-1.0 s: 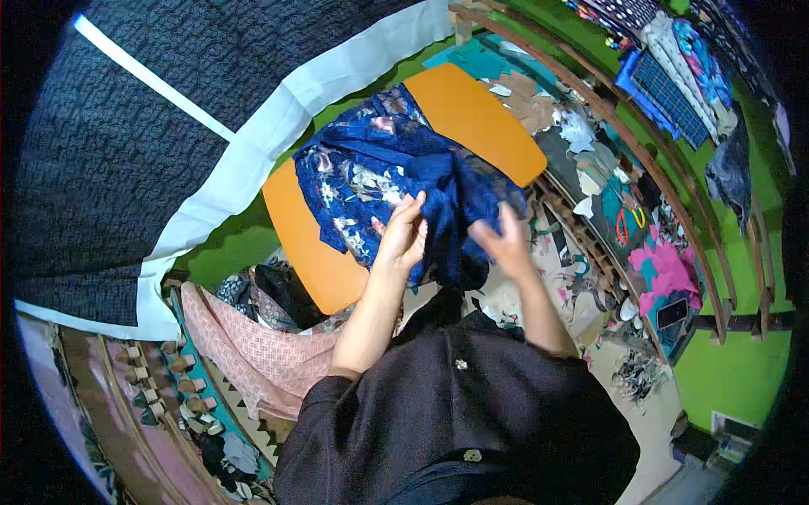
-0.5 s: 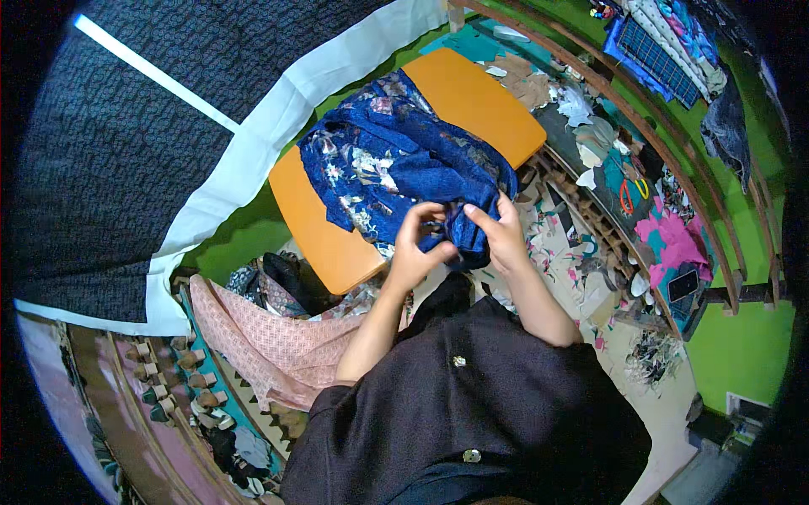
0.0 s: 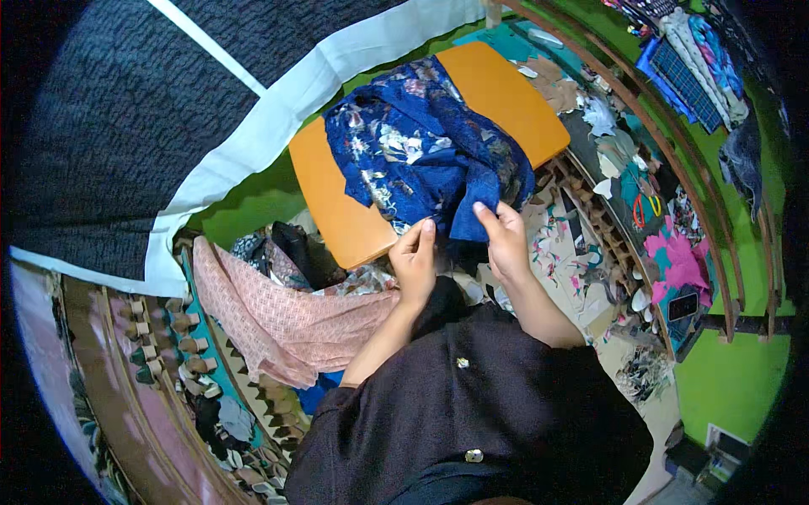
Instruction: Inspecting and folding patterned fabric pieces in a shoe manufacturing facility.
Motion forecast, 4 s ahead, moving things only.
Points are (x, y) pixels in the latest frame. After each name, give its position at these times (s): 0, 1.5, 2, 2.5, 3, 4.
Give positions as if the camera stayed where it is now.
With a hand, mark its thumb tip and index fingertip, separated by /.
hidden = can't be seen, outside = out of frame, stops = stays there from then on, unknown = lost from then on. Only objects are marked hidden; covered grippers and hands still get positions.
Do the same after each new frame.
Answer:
navy blue floral fabric: (423, 151) (438, 183) (442, 215) (491, 250) (467, 269) (464, 202)
left hand: (429, 226)/(432, 220) (447, 247)/(447, 245) (529, 291)/(525, 248) (554, 328)/(564, 309) (392, 329)/(399, 321) (431, 233)/(411, 215)
right hand: (478, 205)/(469, 204) (631, 288)/(635, 279) (537, 268)/(540, 234) (527, 300)/(530, 279) (545, 293)/(537, 293) (574, 322)/(566, 296)

